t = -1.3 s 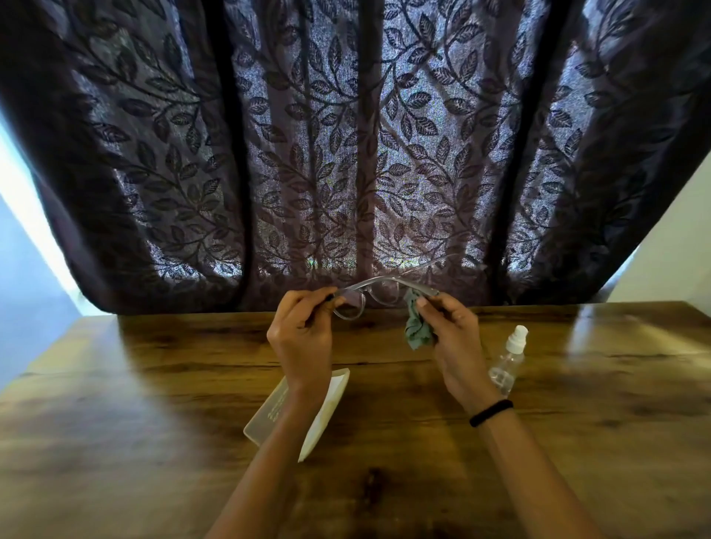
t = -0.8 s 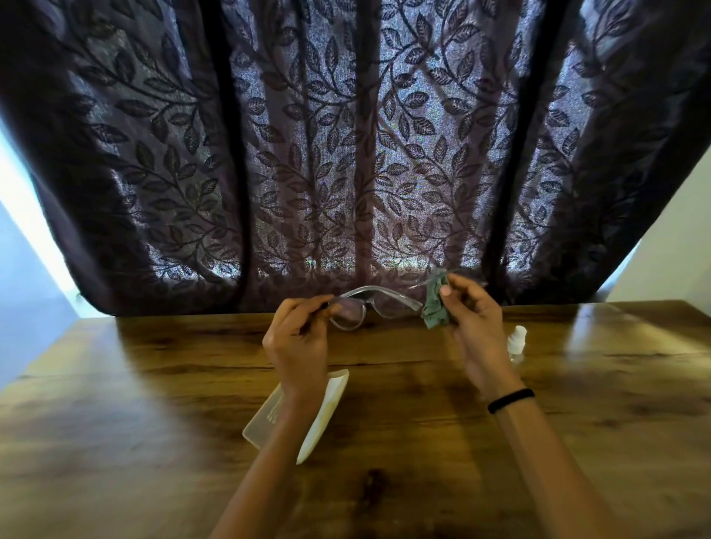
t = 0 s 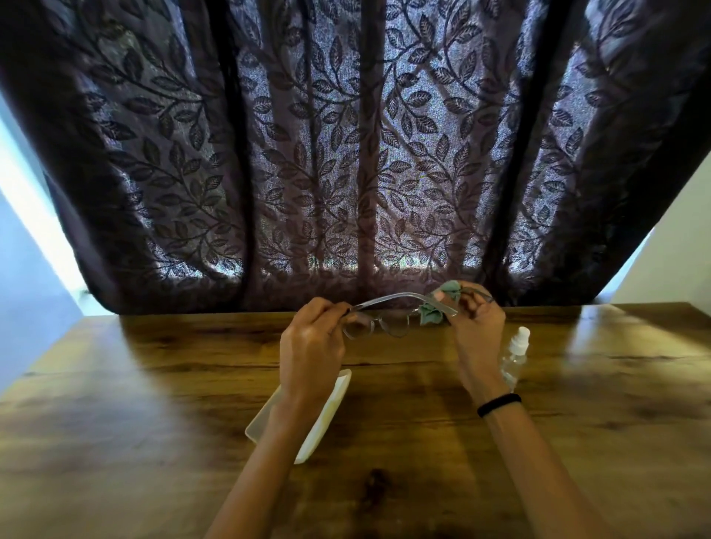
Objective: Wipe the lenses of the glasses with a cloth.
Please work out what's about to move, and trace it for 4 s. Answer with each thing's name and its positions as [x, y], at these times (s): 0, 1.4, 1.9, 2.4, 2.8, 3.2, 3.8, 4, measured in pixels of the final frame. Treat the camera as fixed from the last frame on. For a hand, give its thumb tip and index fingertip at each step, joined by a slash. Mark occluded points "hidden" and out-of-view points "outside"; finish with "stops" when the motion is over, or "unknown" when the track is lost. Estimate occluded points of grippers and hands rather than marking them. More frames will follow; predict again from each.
clear-framed eyeglasses: [381, 317] [389, 314] [385, 318] [375, 315] [370, 315] [359, 328] [362, 315] [364, 317]
green cleaning cloth: [439, 303] [427, 317] [462, 301] [471, 287] [401, 279] [351, 304] [438, 299] [445, 302]
left hand: [342, 319]/[345, 306] [354, 306]/[351, 293] [352, 318]/[352, 308] [352, 314]/[346, 304] [355, 314]/[349, 297] [344, 322]/[348, 313] [345, 319]/[342, 308] [349, 318]/[345, 310]
right hand: [434, 294]/[445, 283] [422, 307]/[429, 300] [461, 287]/[472, 279] [471, 275]/[490, 255] [405, 280]/[408, 247] [356, 315]/[355, 292] [429, 298]/[432, 280] [435, 299]/[440, 284]

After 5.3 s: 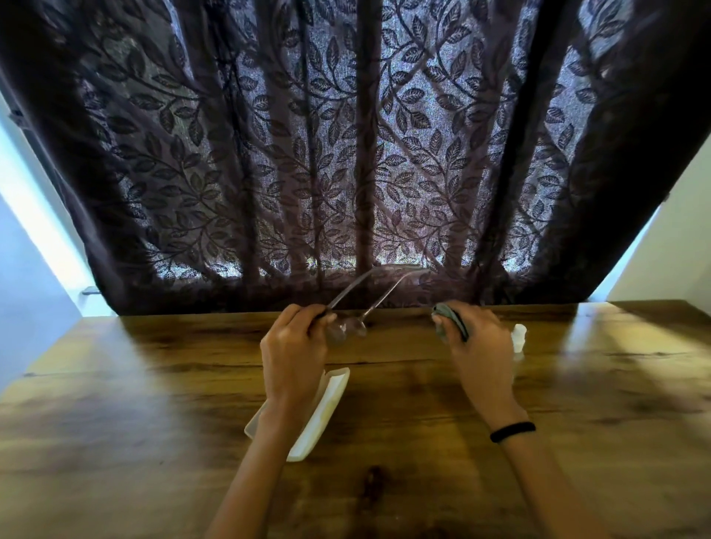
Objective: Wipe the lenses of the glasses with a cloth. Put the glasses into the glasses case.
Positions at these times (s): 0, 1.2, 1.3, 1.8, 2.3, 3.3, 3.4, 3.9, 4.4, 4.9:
clear-framed eyeglasses: [355, 316] [379, 334] [379, 333] [375, 340] [385, 344] [310, 388] [311, 397] [322, 412] [327, 421] [330, 424]
green cleaning cloth: [450, 320] [434, 398] stops
translucent glasses case: [303, 413] [303, 413] [303, 413] [303, 413] [303, 413] [303, 413] [303, 413] [309, 414] [314, 414] [319, 412]
left hand: [332, 315]/[327, 310] [348, 321]/[342, 310] [346, 321]/[345, 306] [331, 322]/[329, 305] [342, 349]/[348, 334] [287, 431]/[289, 427] [292, 434]/[294, 427] [306, 448]/[304, 440] [311, 469]/[301, 453] [313, 471]/[305, 460]
right hand: [435, 316]/[439, 307] [410, 323]/[398, 312] [414, 328]/[395, 316] [413, 341]/[405, 327] [424, 328]/[421, 320] [336, 347]/[331, 347] [335, 352]/[331, 351] [351, 370]/[345, 370] [357, 391]/[357, 382] [366, 403]/[360, 384]

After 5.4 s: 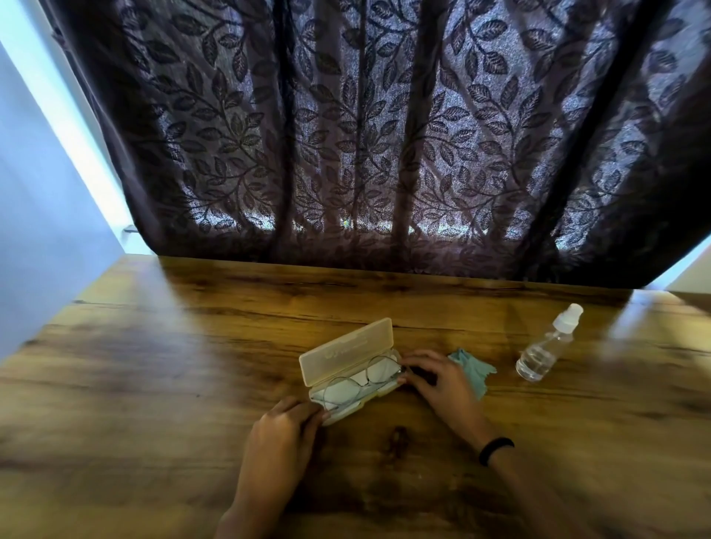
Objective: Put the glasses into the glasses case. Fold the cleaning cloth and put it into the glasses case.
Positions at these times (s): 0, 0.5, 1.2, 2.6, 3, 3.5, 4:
clear-framed eyeglasses: [360, 381] [367, 383] [367, 375] [361, 354] [387, 364] stops
translucent glasses case: [352, 371] [355, 370] [351, 358] [342, 347] stops
left hand: [325, 419]/[327, 411] [329, 407]/[330, 401] [337, 393]/[335, 394] [336, 386]/[335, 379] [375, 373]/[372, 364] [450, 379]/[455, 355] [469, 373]/[469, 354]
right hand: [398, 373]/[394, 355] [404, 380]/[398, 362] [400, 359]/[391, 342] [390, 336]/[384, 319] [476, 347]/[467, 339] [460, 388]/[465, 366] [467, 357]/[466, 361]

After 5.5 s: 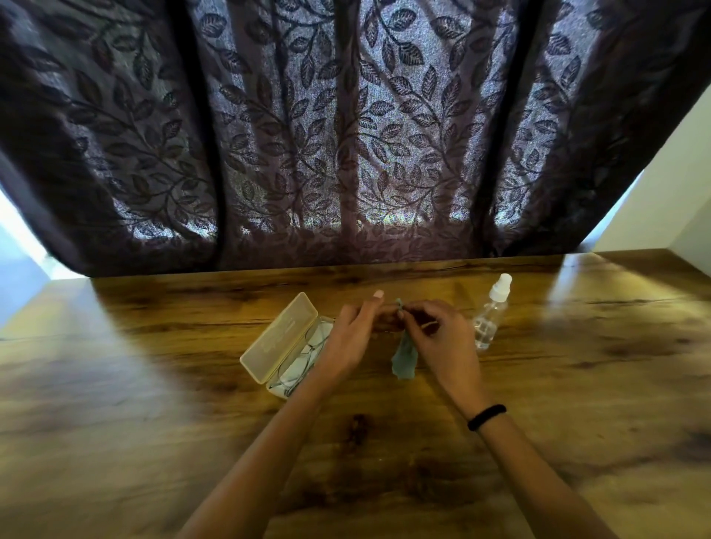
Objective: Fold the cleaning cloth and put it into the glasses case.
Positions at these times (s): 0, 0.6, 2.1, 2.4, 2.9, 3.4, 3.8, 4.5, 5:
green cleaning cloth: [404, 350] [402, 327] [406, 352] [404, 353] [403, 354] [404, 359] [403, 354] [411, 348] [410, 348]
left hand: [379, 288]/[406, 311] [363, 299]/[371, 306] [356, 331]/[355, 334] [358, 325]/[354, 325] [369, 367]/[369, 357] [360, 376]/[361, 363] [358, 347]/[364, 336] [394, 354]/[395, 335] [394, 364]/[393, 337]
right hand: [402, 311]/[401, 306] [434, 302]/[428, 304] [455, 332]/[450, 336] [448, 326]/[446, 328] [443, 369]/[440, 361] [456, 378]/[446, 370] [443, 347]/[435, 338] [443, 341]/[439, 335] [425, 340]/[435, 340]

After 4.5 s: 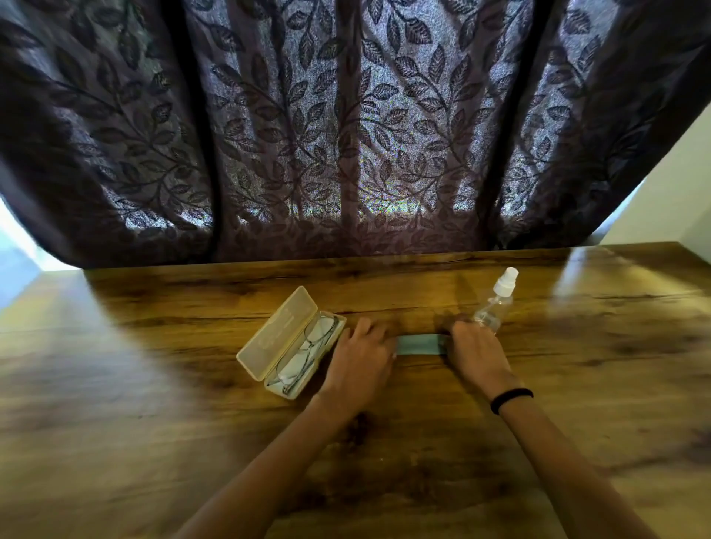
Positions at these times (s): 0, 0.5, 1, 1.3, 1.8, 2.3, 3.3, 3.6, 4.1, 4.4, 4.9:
green cleaning cloth: [413, 345] [412, 344] [373, 349] [376, 347] [381, 346] [381, 327] [290, 334] [298, 341] [295, 344] [304, 348] [304, 348]
left hand: [395, 350]/[396, 331] [396, 361]/[394, 333] [348, 337]/[349, 322] [354, 336]/[353, 323] [375, 340]/[372, 322] [378, 328]/[372, 326] [284, 333]/[279, 319] [288, 335]/[281, 317] [266, 305]/[263, 295] [280, 312]/[279, 313] [315, 334]/[306, 308]
right hand: [445, 337]/[442, 331] [427, 336]/[438, 336] [356, 335]/[366, 333] [382, 308]/[385, 316] [389, 349]/[402, 349] [392, 316]/[402, 307] [306, 316]/[308, 314] [309, 319]/[311, 320] [311, 317]/[314, 312] [336, 324]/[342, 315] [345, 332]/[341, 313]

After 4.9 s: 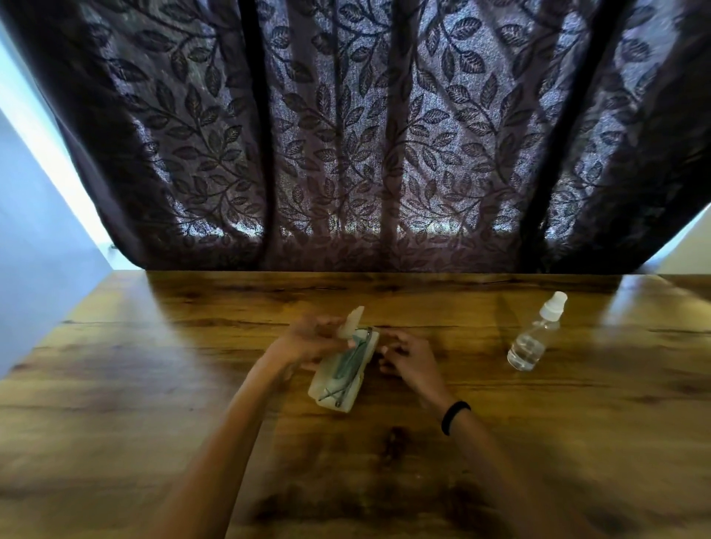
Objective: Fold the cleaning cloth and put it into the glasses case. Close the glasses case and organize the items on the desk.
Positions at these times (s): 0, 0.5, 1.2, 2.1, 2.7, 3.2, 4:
translucent glasses case: [343, 363] [352, 365] [353, 365] [351, 351] [372, 357] stops
small clear spray bottle: [535, 333] [535, 333] [535, 333] [535, 333] [535, 333] [535, 333] [379, 276]
left hand: [356, 345]/[348, 320] [373, 360]/[359, 323] [362, 356]/[339, 331] [353, 345]/[337, 331] [415, 317]/[392, 284] [526, 305]/[522, 311] [363, 247]/[400, 266]
right hand: [384, 346]/[380, 327] [382, 343]/[378, 326] [361, 338]/[374, 332] [362, 326]/[368, 329] [487, 285]/[492, 281] [552, 314]/[549, 311] [392, 252]/[376, 259]

